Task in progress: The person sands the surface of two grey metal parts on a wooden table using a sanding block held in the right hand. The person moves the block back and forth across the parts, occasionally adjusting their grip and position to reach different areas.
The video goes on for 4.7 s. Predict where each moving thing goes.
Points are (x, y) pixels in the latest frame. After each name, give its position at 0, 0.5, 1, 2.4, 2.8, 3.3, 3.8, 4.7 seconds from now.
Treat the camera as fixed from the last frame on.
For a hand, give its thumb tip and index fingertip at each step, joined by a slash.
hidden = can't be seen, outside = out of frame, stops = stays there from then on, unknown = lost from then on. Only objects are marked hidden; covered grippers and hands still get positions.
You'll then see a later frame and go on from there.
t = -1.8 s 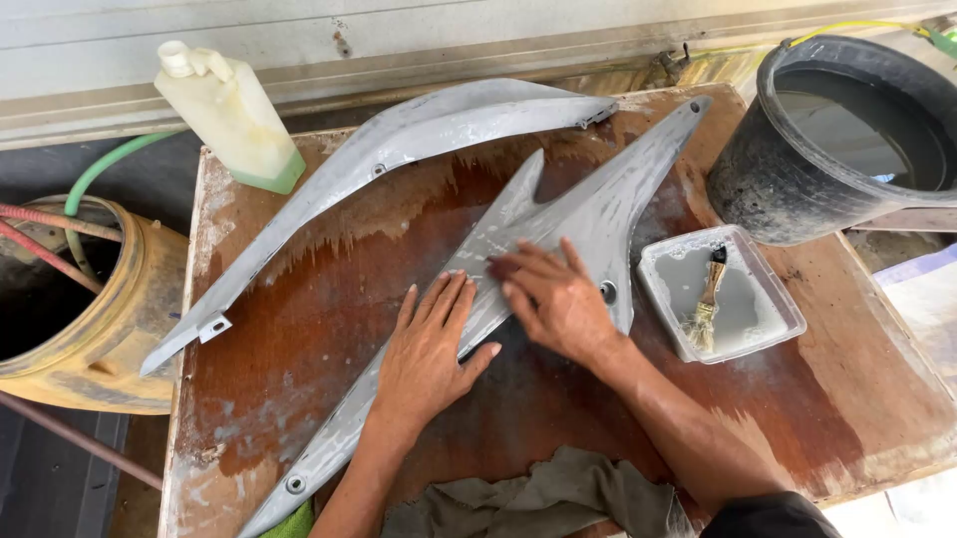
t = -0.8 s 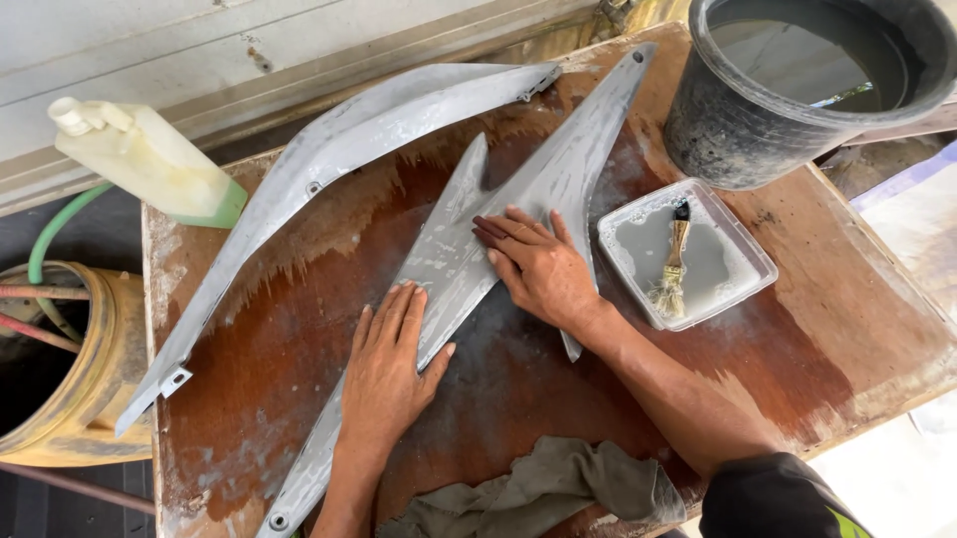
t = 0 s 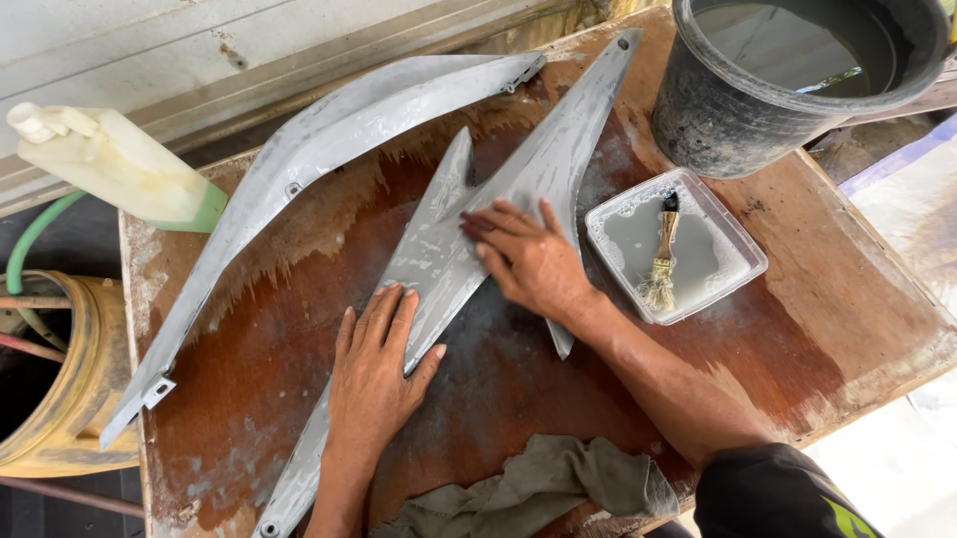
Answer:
dark red sanding block: (474, 226) (487, 225) (491, 235) (474, 269) (478, 262) (453, 280) (461, 275) (450, 286)
right hand: (480, 251)/(472, 227) (491, 252)/(485, 221) (492, 264)/(493, 250) (455, 331)/(476, 267) (455, 322)/(475, 261) (442, 346)/(454, 278) (452, 340)/(458, 272) (438, 352)/(445, 281)

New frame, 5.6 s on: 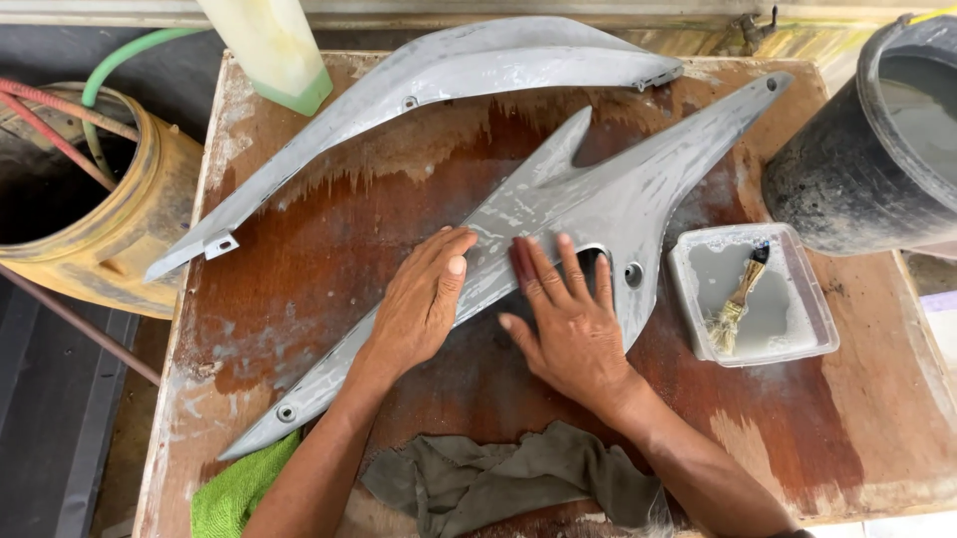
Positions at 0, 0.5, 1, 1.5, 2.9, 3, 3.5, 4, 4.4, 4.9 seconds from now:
grey forked fairing panel: (526, 221) (528, 218) (531, 217) (530, 219) (516, 212) (516, 212) (516, 212) (516, 198) (513, 211) (510, 213)
dark red sanding block: (522, 260) (529, 253) (535, 249) (526, 256) hidden hidden hidden (589, 236) (567, 223) (524, 236)
left hand: (456, 264)/(473, 238) (473, 270)/(473, 242) (502, 304)/(490, 245) (508, 308)/(494, 248) (701, 298)/(683, 277) (699, 298)/(684, 273) (695, 295)/(689, 264) (556, 260)/(538, 211) (495, 285)/(461, 223) (486, 296)/(442, 225)
right hand: (500, 318)/(517, 252) (510, 312)/(527, 250) (528, 294)/(526, 241) (523, 302)/(520, 256) (708, 295)/(709, 278) (713, 295)/(713, 285) (709, 284)/(711, 277) (576, 273)/(578, 226) (551, 259)/(560, 215) (512, 283)/(513, 235)

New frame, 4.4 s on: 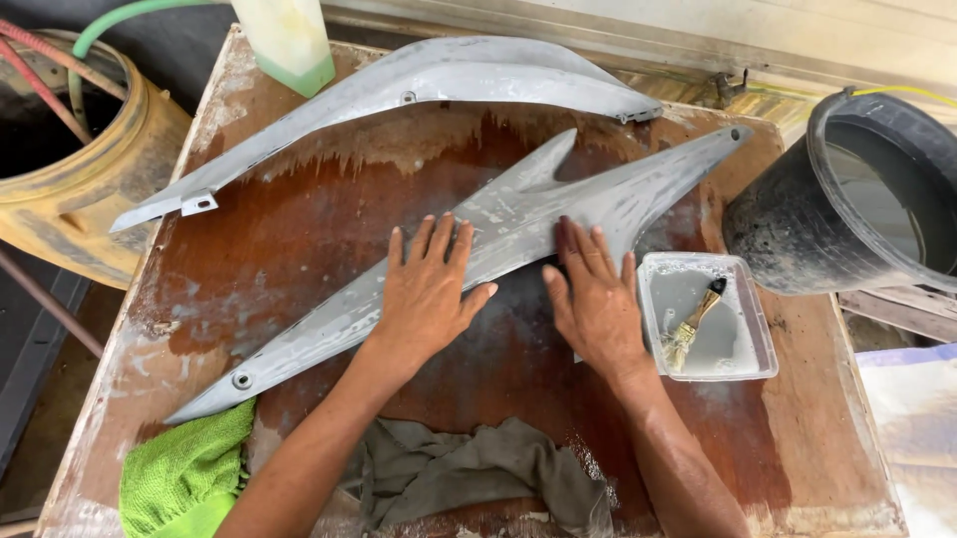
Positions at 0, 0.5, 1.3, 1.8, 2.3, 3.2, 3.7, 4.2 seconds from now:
grey forked fairing panel: (505, 227) (503, 230) (506, 225) (451, 218) (440, 223) (449, 232) (452, 239) (449, 242)
dark red sanding block: (565, 238) (523, 246) (564, 227) (506, 261) (451, 343) (507, 288) (546, 266) (514, 300)
left hand: (488, 291)/(463, 227) (477, 301)/(443, 227) (461, 291)/(447, 223) (363, 266)/(376, 211) (366, 282)/(358, 216) (454, 272)/(459, 217) stops
right hand: (547, 270)/(559, 230) (507, 288)/(513, 244) (559, 255)/(553, 217) (512, 296)/(493, 256) (458, 384)/(445, 337) (498, 331)/(495, 287) (531, 304)/(539, 258) (501, 349)/(505, 293)

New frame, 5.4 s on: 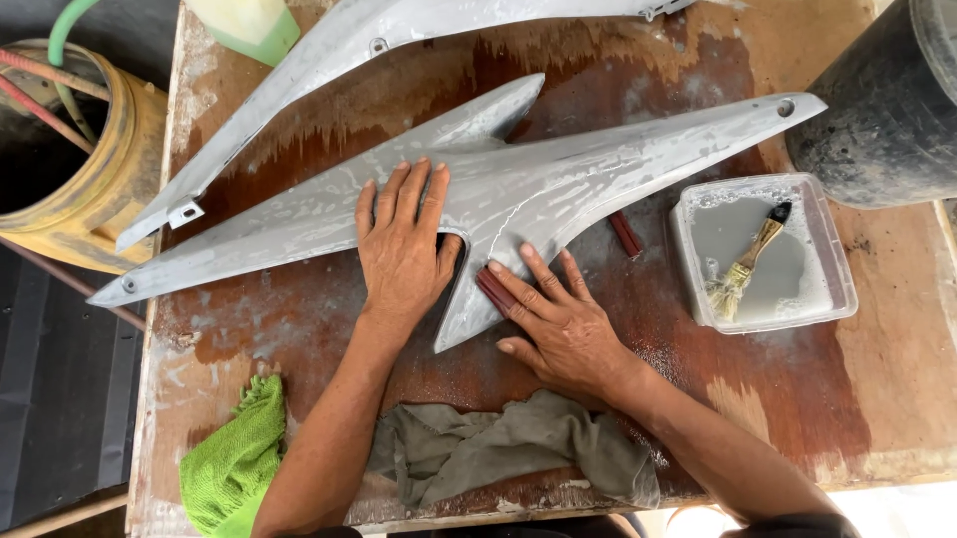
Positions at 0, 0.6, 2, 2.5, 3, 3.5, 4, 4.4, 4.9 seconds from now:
grey forked fairing panel: (455, 187) (447, 190) (437, 191) stops
dark red sanding block: (495, 290) (473, 311) (457, 344) (464, 328) (468, 326) (465, 331) (486, 278) (489, 267) (486, 262)
right hand: (496, 347)/(486, 283) (483, 363)/(465, 304) (476, 366)/(445, 344) (480, 351)/(455, 328) (483, 347)/(458, 322) (480, 348)/(456, 331) (499, 300)/(480, 276) (499, 294)/(484, 269) (495, 286)/(479, 262)

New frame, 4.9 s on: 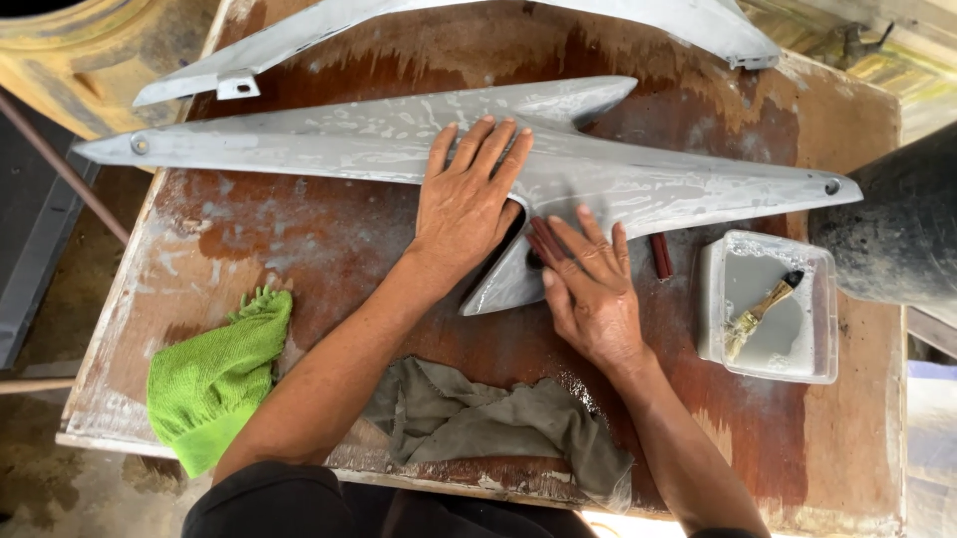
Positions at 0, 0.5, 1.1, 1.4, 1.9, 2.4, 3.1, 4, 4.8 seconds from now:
grey forked fairing panel: (511, 157) (492, 157) (498, 155) stops
dark red sanding block: (544, 244) (499, 266) (478, 290) (470, 306) (461, 319) (497, 275) (535, 234) (564, 233) (568, 257)
left hand: (510, 197)/(528, 132) (494, 174)/(514, 132) (500, 187)/(513, 133) (503, 196)/(515, 132) (505, 193)/(513, 129) (502, 179)/(513, 128) (499, 184)/(513, 130) (502, 195)/(517, 129) (511, 188)/(517, 127)
right hand: (545, 269)/(536, 241) (508, 281)/(498, 266) (488, 307)/(483, 293) (488, 320)/(475, 310) (486, 326)/(465, 323) (507, 293)/(497, 279) (535, 250)/(530, 233) (549, 273)/(556, 226) (552, 298)/(558, 249)

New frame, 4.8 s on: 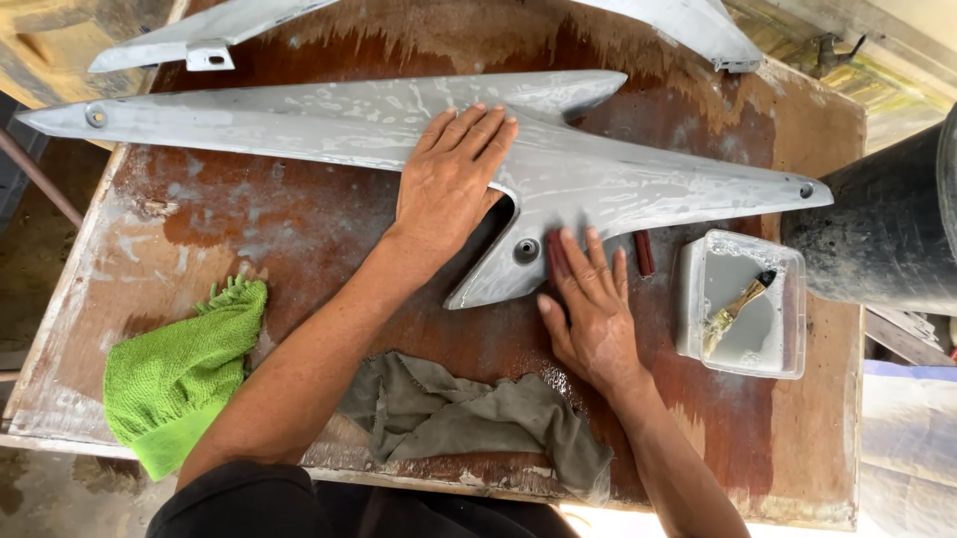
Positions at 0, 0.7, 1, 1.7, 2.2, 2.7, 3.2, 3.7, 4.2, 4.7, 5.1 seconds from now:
grey forked fairing panel: (496, 148) (496, 147) (495, 148) (517, 153) (536, 157) (539, 158) (540, 158) (539, 156) (544, 156) (544, 156) (557, 164)
dark red sanding block: (558, 256) (533, 282) (537, 275) (551, 263) (599, 232) (573, 217) (564, 202) (612, 197) (644, 193) (592, 216) (638, 216)
left hand: (504, 183)/(514, 121) (497, 188)/(513, 121) (497, 187)/(513, 124) (508, 189)/(533, 133) (540, 201)/(542, 136) (543, 198)/(542, 138) (541, 198)/(540, 136) (537, 198)/(538, 137) (543, 197)/(543, 135) (538, 198)/(539, 137) (539, 206)/(545, 150)
right hand: (540, 297)/(548, 247) (523, 327)/(522, 280) (523, 319)/(527, 271) (529, 312)/(542, 261) (571, 268)/(591, 221) (551, 253)/(565, 204) (535, 241)/(556, 195) (586, 223)/(606, 180) (613, 218)/(637, 179) (567, 251)/(577, 202) (608, 249)/(635, 204)

